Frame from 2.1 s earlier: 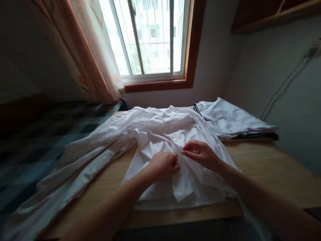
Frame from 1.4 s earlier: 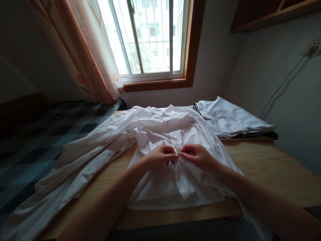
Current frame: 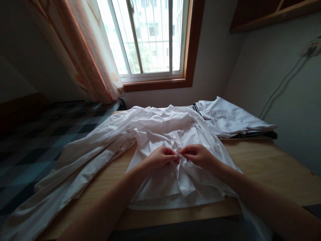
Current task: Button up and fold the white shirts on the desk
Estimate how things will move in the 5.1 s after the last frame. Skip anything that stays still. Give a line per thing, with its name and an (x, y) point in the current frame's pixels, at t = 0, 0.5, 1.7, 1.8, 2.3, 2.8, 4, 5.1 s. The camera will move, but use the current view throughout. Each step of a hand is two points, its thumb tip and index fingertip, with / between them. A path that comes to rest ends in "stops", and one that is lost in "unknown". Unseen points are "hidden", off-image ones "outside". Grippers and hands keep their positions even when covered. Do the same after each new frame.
left hand: (181, 158)/(179, 163) (181, 159)/(177, 163) (180, 158)/(177, 162) (180, 158)/(177, 162) (179, 157)/(178, 160) (182, 153)/(178, 156) (178, 153)/(176, 158) (174, 147)/(173, 148)
right hand: (182, 156)/(178, 157) (180, 157)/(178, 157) (180, 158)/(178, 158) (180, 158)/(178, 158) (180, 157)/(179, 158) (181, 153)/(179, 151) (180, 151)/(183, 157) (176, 175)/(180, 171)

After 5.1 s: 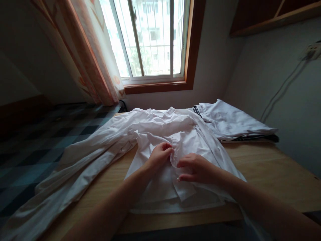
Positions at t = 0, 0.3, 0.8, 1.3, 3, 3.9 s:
white button-up shirt: (177, 152) (179, 151) (178, 154) (176, 155) (180, 165) (183, 171)
left hand: (175, 149)/(173, 150) (180, 148)/(178, 151) (174, 147)/(174, 155) (155, 146)/(144, 137) unknown
right hand: (177, 177)/(180, 174) (179, 181)/(183, 179) (182, 187)/(177, 183) (207, 133)/(209, 128) (225, 130)/(222, 123) (210, 181)/(209, 185)

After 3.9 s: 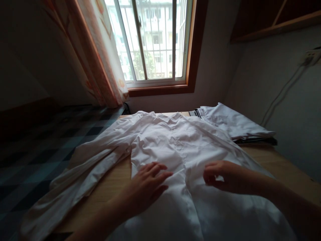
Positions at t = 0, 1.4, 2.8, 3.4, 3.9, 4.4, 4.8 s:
left hand: (163, 185)/(170, 174) (176, 155)/(179, 150) (144, 180)/(142, 166) (164, 156)/(163, 147) (161, 165)/(158, 152) (151, 170)/(148, 158) (159, 158)/(156, 150)
right hand: (210, 180)/(209, 184) (188, 149)/(185, 150) (202, 153)/(201, 144) (185, 146)/(184, 140) (179, 149)/(179, 140) (181, 153)/(180, 144) (179, 142)/(179, 137)

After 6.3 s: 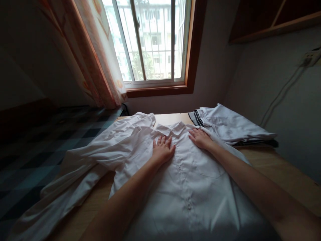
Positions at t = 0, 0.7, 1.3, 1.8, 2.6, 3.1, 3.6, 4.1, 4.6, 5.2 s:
left hand: (175, 145)/(170, 138) (175, 143)/(170, 137) (169, 140)/(168, 137) stops
right hand: (189, 136)/(189, 131) (183, 133)/(183, 133) (180, 130)/(178, 128) (176, 133)/(174, 129) (176, 135)/(173, 135) (175, 135)/(173, 135) (174, 136)/(171, 136) (174, 136)/(170, 135) (173, 137)/(170, 136) (176, 137)/(172, 138)

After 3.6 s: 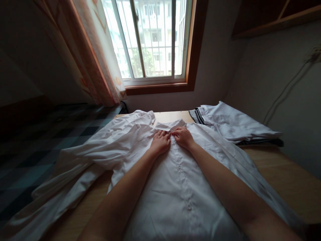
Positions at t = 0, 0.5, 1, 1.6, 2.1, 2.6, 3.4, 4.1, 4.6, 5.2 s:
left hand: (169, 139)/(170, 133) (169, 139)/(170, 132) (168, 139)/(168, 133) (170, 139)/(170, 132) (170, 139)/(170, 132) (170, 139)/(170, 132) (169, 138)/(169, 131) (169, 137)/(167, 131) (168, 130)/(167, 129) (167, 131)/(163, 126)
right hand: (174, 135)/(171, 135) (173, 135)/(170, 134) (173, 136)/(170, 135) (175, 135)/(172, 136) (179, 133)/(176, 132) (177, 134)/(173, 134) (177, 134)/(173, 134) (175, 134)/(173, 130) (171, 133)/(172, 128) (172, 129)/(174, 126)

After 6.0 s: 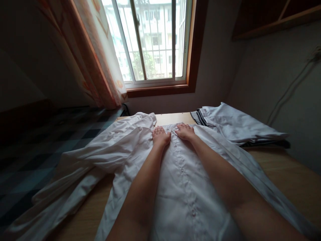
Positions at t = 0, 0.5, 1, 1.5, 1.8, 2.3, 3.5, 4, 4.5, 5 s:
right hand: (176, 129)/(177, 125) (175, 128)/(177, 124) (177, 128)/(179, 124) (178, 138)/(178, 133) (188, 144)/(188, 137) (197, 138)/(198, 132) (197, 138)/(198, 132) unknown

